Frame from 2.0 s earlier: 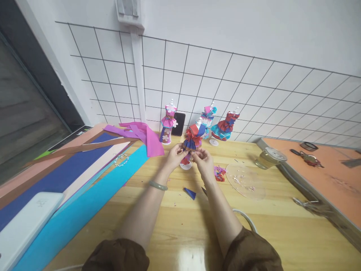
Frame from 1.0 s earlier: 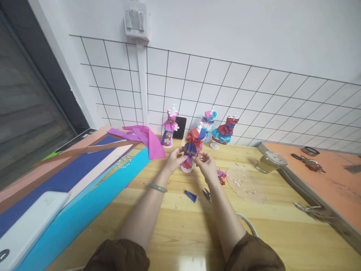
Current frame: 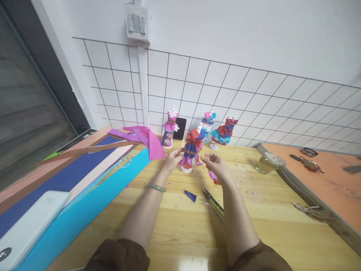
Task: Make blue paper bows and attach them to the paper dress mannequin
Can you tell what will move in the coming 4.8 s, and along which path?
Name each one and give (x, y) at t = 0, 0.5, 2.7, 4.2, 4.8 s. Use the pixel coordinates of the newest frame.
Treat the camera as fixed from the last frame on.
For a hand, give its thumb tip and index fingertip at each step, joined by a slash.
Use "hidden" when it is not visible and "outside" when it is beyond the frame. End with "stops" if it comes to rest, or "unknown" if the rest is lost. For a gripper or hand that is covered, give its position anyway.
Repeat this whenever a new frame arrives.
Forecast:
small blue paper bow: (191, 196) (191, 196) (190, 195) (185, 193) (183, 189)
left hand: (184, 157)/(187, 150) (174, 164)/(175, 157) unknown
right hand: (203, 157)/(205, 156) (204, 124)/(200, 120) (192, 197)/(191, 198) (193, 199)/(190, 193) (238, 230)/(234, 232)

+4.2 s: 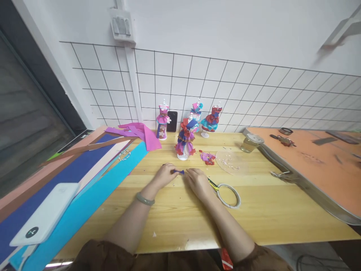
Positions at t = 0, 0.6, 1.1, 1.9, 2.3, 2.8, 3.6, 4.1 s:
small blue paper bow: (180, 172) (178, 170) (178, 170) (178, 169) (180, 171) (187, 175) hidden hidden
white tape roll: (228, 196) (227, 195) (225, 196) (224, 196) (227, 197) (214, 191) stops
yellow and black thread snips: (212, 184) (212, 184) (212, 184) (208, 173) stops
left hand: (178, 173)/(180, 172) (177, 171)/(179, 171) (178, 171)/(179, 170) (178, 171)/(179, 170) (179, 172)/(180, 171) (186, 177)/(187, 176) (190, 181)/(191, 182) (191, 184)/(190, 187)
right hand: (187, 176)/(184, 172) (223, 193)/(222, 196) (219, 196)/(220, 199) (212, 174)/(210, 175) (205, 188)/(205, 189) (198, 192)/(192, 187) (200, 190)/(197, 190) (199, 190)/(197, 184)

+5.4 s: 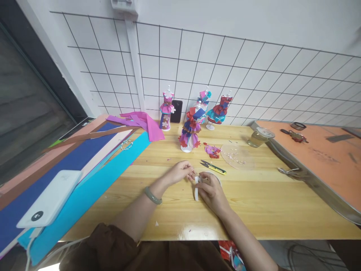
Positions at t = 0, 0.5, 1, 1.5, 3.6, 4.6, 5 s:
yellow and black thread snips: (213, 167) (213, 167) (213, 167) (213, 167) (214, 166) (197, 174) (200, 174)
left hand: (196, 168)/(194, 172) (196, 167)/(192, 170) (196, 168)/(193, 171) (195, 168)/(194, 171) (192, 165)/(190, 168) (191, 166)/(190, 169) (190, 163)/(189, 166)
right hand: (200, 187)/(195, 186) (200, 189)/(192, 186) (204, 175)/(200, 174) (195, 174)/(193, 179) (215, 170)/(212, 170) (197, 174)/(199, 179) (202, 176)/(199, 165)

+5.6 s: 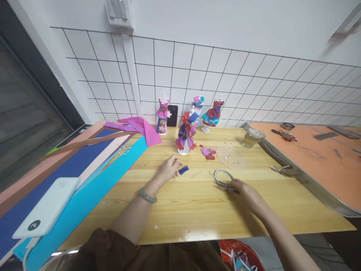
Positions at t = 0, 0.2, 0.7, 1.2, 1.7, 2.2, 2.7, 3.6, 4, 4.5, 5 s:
small blue paper bow: (183, 170) (183, 170) (184, 170) (184, 169) (185, 168) (186, 169) (186, 165) stops
yellow and black thread snips: (231, 189) (223, 180) (202, 187) stops
left hand: (180, 161)/(180, 163) (182, 160)/(182, 165) (183, 162)/(184, 167) (184, 164)/(183, 163) (184, 170)/(184, 172) (185, 170)/(188, 172) (183, 167)/(185, 167) (184, 165)/(185, 164) stops
right hand: (229, 190)/(225, 189) (224, 185)/(221, 178) (199, 175)/(195, 172) (192, 166)/(190, 167) (192, 167)/(190, 156) (190, 171)/(189, 155) (192, 166)/(191, 155) (188, 167)/(186, 169) stops

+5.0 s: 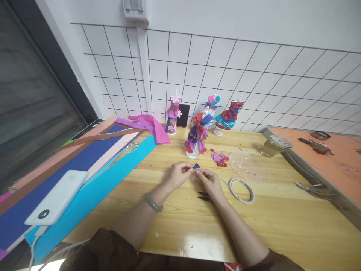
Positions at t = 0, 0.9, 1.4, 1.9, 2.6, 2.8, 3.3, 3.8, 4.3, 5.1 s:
left hand: (193, 170)/(194, 169) (195, 170)/(196, 172) (194, 168)/(196, 172) (194, 168)/(194, 172) (194, 173)/(192, 175) (194, 173)/(194, 176) (195, 173)/(194, 177) (194, 168)/(195, 171) (196, 173)/(200, 171) (195, 173)/(196, 173)

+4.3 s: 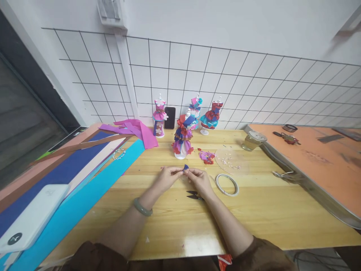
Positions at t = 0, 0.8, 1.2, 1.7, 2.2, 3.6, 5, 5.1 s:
small blue paper bow: (185, 169) (184, 170) (184, 170) (183, 171) (180, 175) (184, 171) stops
left hand: (184, 173)/(187, 171) (182, 173)/(184, 174) (182, 172)/(185, 175) (182, 172)/(183, 176) (180, 176)/(180, 179) (184, 176)/(185, 174) (181, 173)/(181, 175) (181, 173)/(181, 175)

